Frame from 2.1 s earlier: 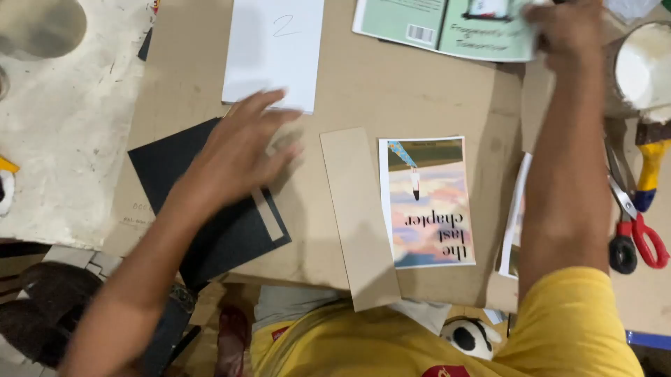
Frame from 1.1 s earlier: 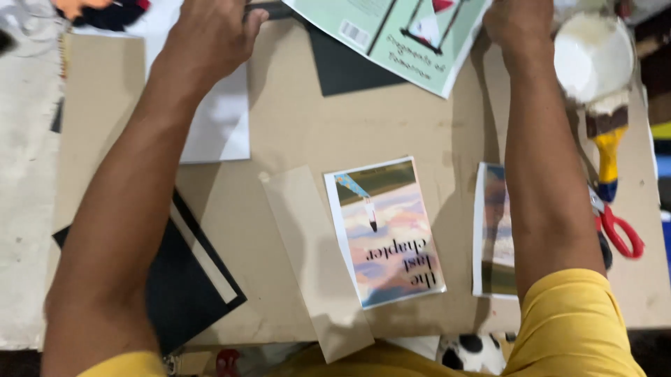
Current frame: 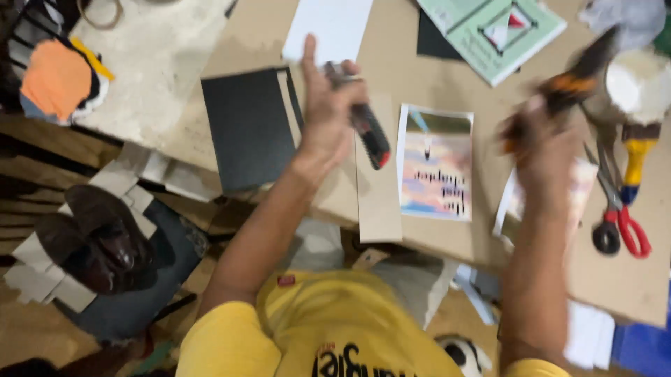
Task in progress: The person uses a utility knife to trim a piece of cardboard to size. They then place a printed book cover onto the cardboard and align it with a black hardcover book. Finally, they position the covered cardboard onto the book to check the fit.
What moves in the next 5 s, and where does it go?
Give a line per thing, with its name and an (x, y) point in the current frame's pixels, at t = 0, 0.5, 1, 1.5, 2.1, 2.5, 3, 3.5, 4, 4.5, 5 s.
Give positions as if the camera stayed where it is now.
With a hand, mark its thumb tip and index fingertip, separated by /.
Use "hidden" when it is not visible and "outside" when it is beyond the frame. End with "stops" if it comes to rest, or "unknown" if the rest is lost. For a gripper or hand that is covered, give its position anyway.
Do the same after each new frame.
gray utility knife: (359, 115) (403, 190) (381, 204) (376, 215) (384, 222) (381, 224) (372, 222) (354, 187) (347, 185) (350, 171) (362, 165)
orange and black pliers: (561, 92) (430, 217) (474, 240) (456, 229) (450, 235) (444, 239) (433, 276) (380, 265) (439, 227) (538, 162) (584, 3)
left hand: (367, 90)/(311, 34) (408, 218)/(419, 184) (366, 221)/(380, 201) (363, 227)/(380, 199) (365, 232)/(387, 207) (365, 231)/(385, 209) (354, 228)/(377, 210) (333, 197)/(353, 172) (329, 197)/(346, 171) (346, 187)/(350, 157) (358, 180)/(356, 161)
right hand: (532, 98)/(530, 92) (392, 221)/(397, 231) (454, 247)/(455, 247) (439, 238)/(449, 225) (441, 245)/(449, 232) (435, 252)/(444, 235) (427, 288)/(424, 306) (383, 276)/(382, 258) (379, 256)/(379, 257) (524, 165)/(525, 168) (580, 1)/outside

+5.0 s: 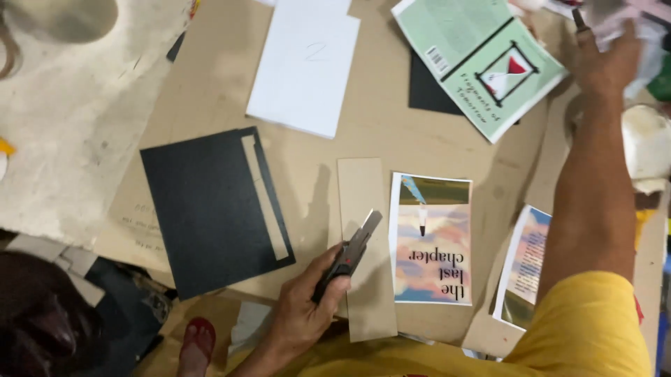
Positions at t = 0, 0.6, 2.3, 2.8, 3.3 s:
gray utility knife: (347, 257) (389, 297) (367, 330) (384, 334) (389, 335)
tan cardboard strip: (367, 251) (367, 251) (365, 231) (370, 229) (370, 220)
left hand: (344, 282)/(340, 247) (369, 337)/(384, 310) unknown
right hand: (580, 27)/(632, 18) (379, 298)/(366, 281) (369, 331)/(372, 313) (382, 334)/(387, 313) (384, 334)/(387, 312)

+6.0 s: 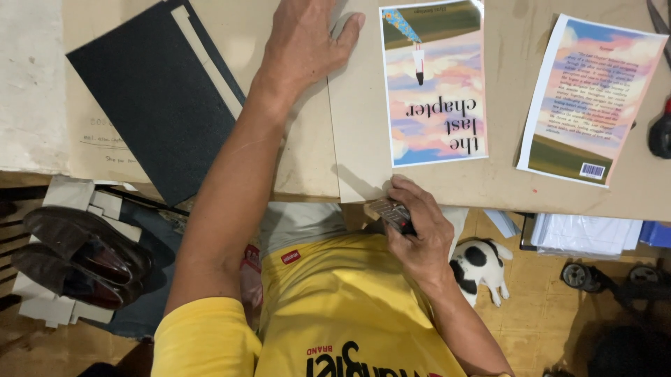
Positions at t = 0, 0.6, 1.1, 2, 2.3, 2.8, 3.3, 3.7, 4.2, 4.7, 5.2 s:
gray utility knife: (392, 214) (391, 217) (392, 217) (392, 218) (392, 216) (395, 216) (394, 216) (392, 215) (395, 219) (407, 216) (470, 207)
left hand: (359, 13)/outside (356, 22)/outside (356, 20)/outside (357, 22)/outside (357, 20)/outside (357, 21)/outside (358, 17)/(353, 28) (372, 134)/(364, 36) (376, 160)/(369, 31) stops
right hand: (387, 212)/(393, 191) (387, 212)/(391, 191) (385, 212)/(390, 194) (384, 216)/(392, 193) (386, 216)/(394, 192) (386, 214)/(394, 191) (386, 214)/(393, 193) (384, 214)/(390, 193) (385, 213)/(390, 194) (388, 218)/(402, 217) (462, 209)/(464, 186)

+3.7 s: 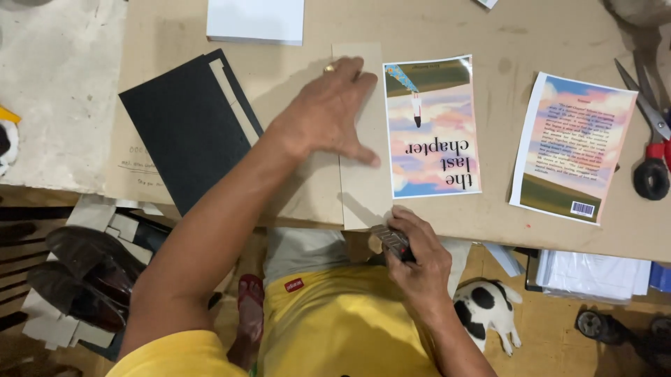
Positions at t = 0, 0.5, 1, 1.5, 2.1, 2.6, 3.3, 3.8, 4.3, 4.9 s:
gray utility knife: (393, 242) (396, 245) (407, 243) (467, 237) (474, 207) (484, 207) (485, 157) (489, 162) stops
tan cardboard strip: (362, 136) (362, 136) (362, 136) (362, 136) (362, 136) (362, 136) (346, 160) (368, 196) (386, 202) (400, 190)
left hand: (376, 166)/(370, 83) (379, 190)/(374, 79) (378, 195)/(371, 83) (378, 192)/(372, 80) (381, 126)/(368, 103) unknown
right hand: (385, 240)/(391, 220) (386, 239)/(391, 222) (390, 244)/(402, 244) (459, 238)/(461, 217) (461, 217)/(463, 208) (474, 215)/(480, 202) (480, 167)/(497, 149) (493, 230)/(478, 212) (516, 239)/(495, 213) (503, 175)/(497, 177)

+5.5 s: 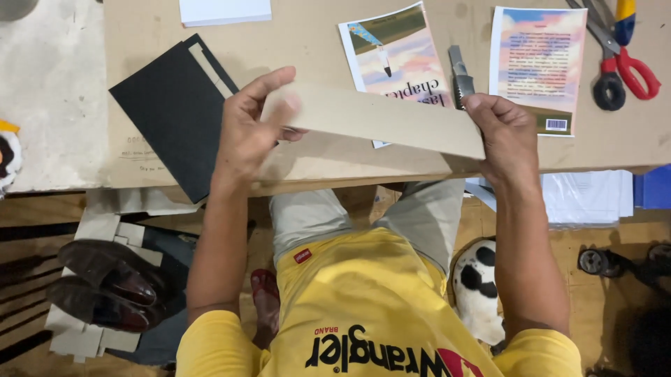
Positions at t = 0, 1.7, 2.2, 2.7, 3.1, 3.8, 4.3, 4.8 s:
tan cardboard strip: (377, 118) (344, 92) stops
right hand: (471, 101)/(466, 101) (374, 176)/(378, 163) stops

